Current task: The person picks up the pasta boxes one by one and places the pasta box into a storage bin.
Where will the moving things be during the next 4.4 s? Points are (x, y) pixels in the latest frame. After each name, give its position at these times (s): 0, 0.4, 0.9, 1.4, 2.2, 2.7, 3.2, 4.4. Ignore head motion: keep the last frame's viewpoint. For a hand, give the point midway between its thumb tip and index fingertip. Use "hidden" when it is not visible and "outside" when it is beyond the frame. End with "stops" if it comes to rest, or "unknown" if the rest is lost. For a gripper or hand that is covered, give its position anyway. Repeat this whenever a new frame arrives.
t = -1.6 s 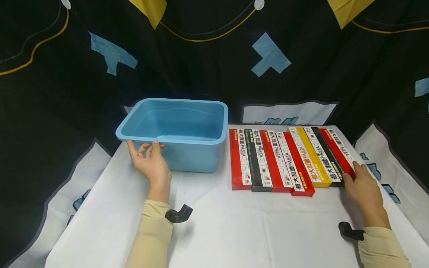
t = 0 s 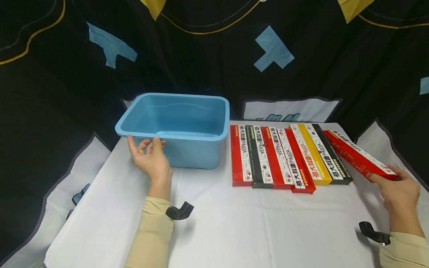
red pasta box: (359, 155) (367, 154) (347, 137) (312, 121) (247, 108) (212, 115) (195, 120) (182, 124)
right hand: (374, 169) (389, 167) (371, 150) (337, 130) (273, 106) (236, 109) (212, 110) (200, 117)

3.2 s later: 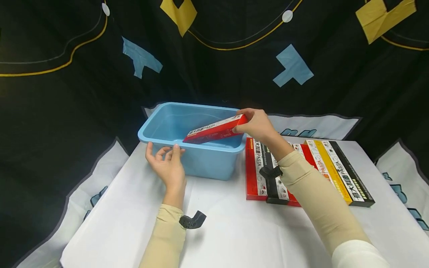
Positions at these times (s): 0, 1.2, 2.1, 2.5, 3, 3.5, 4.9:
red pasta box: (215, 130) (201, 133) (204, 143) stops
right hand: (230, 121) (218, 127) (238, 123) (258, 134) (281, 146) (316, 158) (361, 189)

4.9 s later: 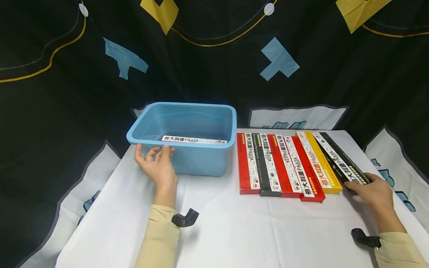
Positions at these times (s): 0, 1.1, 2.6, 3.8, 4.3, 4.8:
black pasta box: (340, 159) (353, 141) (237, 123) (198, 135) (196, 137) hidden
right hand: (349, 178) (372, 150) (263, 116) (200, 130) (200, 134) (201, 130)

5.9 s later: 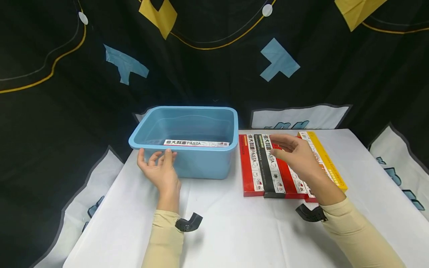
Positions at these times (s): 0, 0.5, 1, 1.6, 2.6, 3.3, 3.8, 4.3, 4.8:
yellow pasta box: (323, 159) (323, 159) (322, 158) (322, 159) (344, 156) (332, 130) (301, 117) (252, 115) (224, 124)
right hand: (264, 143) (307, 154) (325, 176) (331, 181) (360, 160) (354, 134) (332, 117) (282, 109) (244, 117)

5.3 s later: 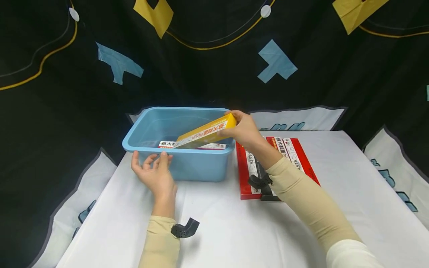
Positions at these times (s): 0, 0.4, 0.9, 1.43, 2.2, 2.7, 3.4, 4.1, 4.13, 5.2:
yellow pasta box: (204, 132) (191, 132) (185, 133) (191, 143) stops
red pasta box: (301, 159) (301, 159) (301, 159) (301, 159) (301, 159) (317, 169) (318, 167) (344, 159) (345, 159) (306, 123)
right hand: (217, 123) (206, 122) (204, 125) (210, 122) (290, 154) (304, 180) (315, 186) (348, 166) (348, 164) (306, 126)

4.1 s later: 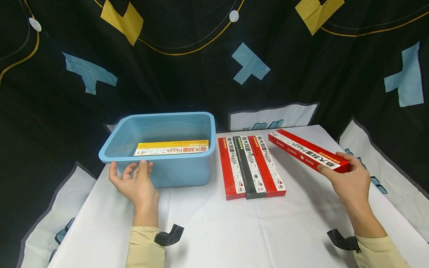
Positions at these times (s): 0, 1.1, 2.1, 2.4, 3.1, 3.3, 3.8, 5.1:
red pasta box: (308, 152) (254, 121) (187, 143) (187, 145) (173, 149) hidden hidden hidden
right hand: (323, 157) (280, 124) (204, 134) (191, 137) (178, 142) (178, 139) (195, 140) (268, 176)

